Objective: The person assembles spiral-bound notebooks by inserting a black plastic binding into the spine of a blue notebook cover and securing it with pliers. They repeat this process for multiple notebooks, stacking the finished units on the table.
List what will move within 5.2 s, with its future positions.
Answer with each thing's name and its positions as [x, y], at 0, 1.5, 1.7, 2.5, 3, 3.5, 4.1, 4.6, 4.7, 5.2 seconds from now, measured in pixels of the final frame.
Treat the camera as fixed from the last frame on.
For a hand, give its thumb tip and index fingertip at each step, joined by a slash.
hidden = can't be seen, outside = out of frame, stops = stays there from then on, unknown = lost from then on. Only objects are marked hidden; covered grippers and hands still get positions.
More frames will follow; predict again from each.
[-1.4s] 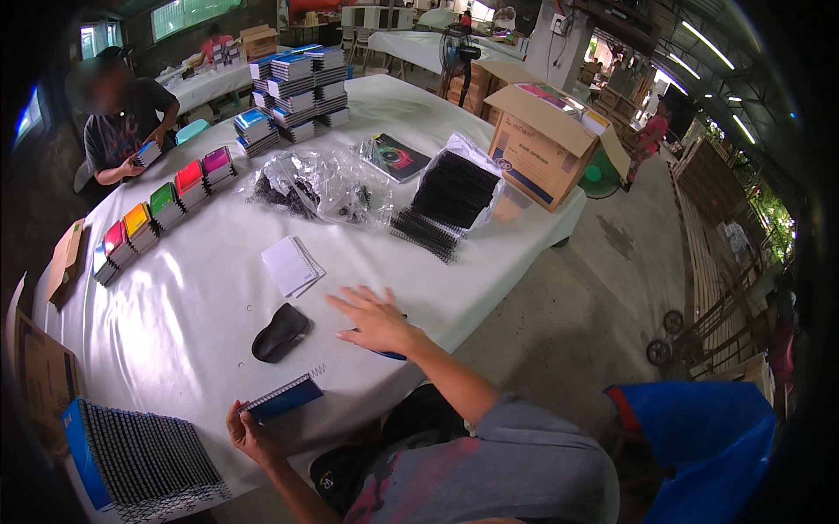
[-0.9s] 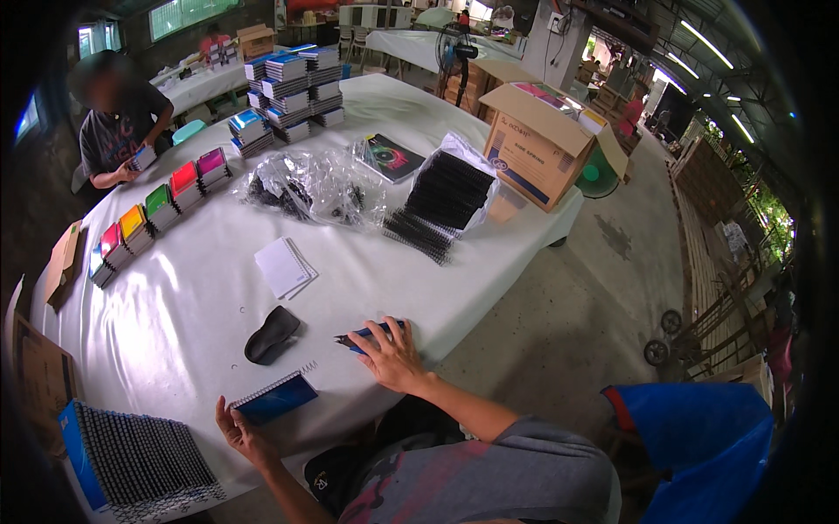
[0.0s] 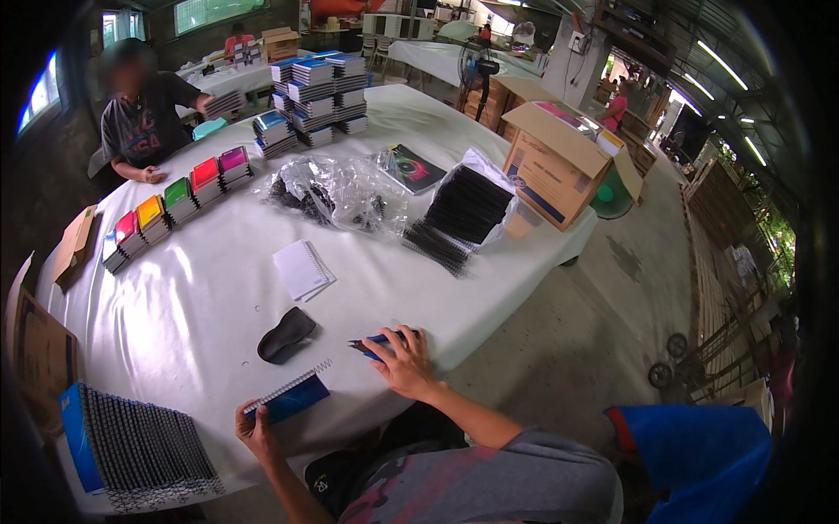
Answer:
blue spiral notebook: [290, 397] [233, 379] [232, 376] [235, 463] [59, 449] [74, 433] [78, 445] stops
blue-handled pliers: [376, 345] [295, 416] [296, 424] [380, 339] stops
left hand: [259, 405]/[254, 399] [263, 395]/[243, 392] [261, 394]/[242, 394] [216, 511]/[196, 510] unknown
right hand: [374, 363]/[367, 342] [306, 428]/[282, 403] [312, 424]/[286, 406] [281, 420]/[249, 379] [48, 371]/[44, 353] [70, 374]/[65, 365] [65, 377]/[66, 376] [244, 310]/[239, 291] [284, 308]/[280, 290] [310, 296]/[323, 268]

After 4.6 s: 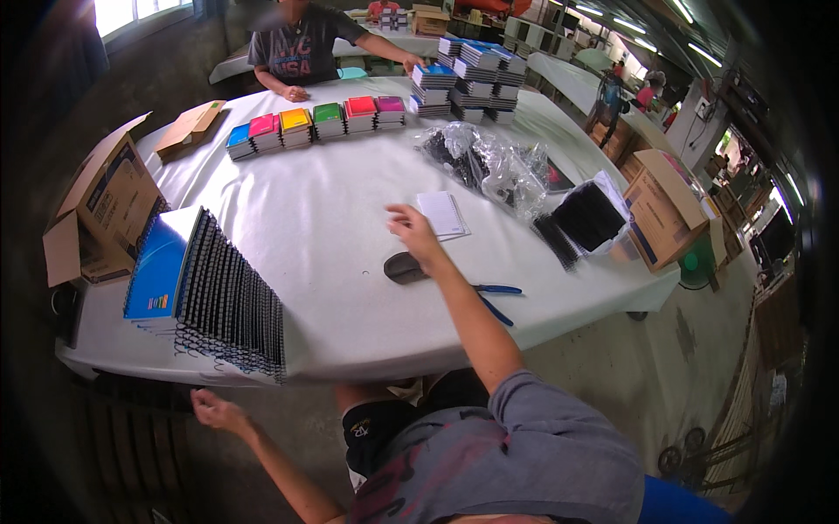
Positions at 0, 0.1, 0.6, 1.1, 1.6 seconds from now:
left hand: [195, 394]/[185, 390] [225, 380]/[212, 381] [237, 378]/[219, 372] [254, 386]/[239, 382] [265, 382]/[250, 376]
right hand: [381, 228]/[380, 211] [414, 242]/[414, 226] [434, 243]/[451, 224] [432, 226]/[472, 211] [466, 238]/[483, 220]

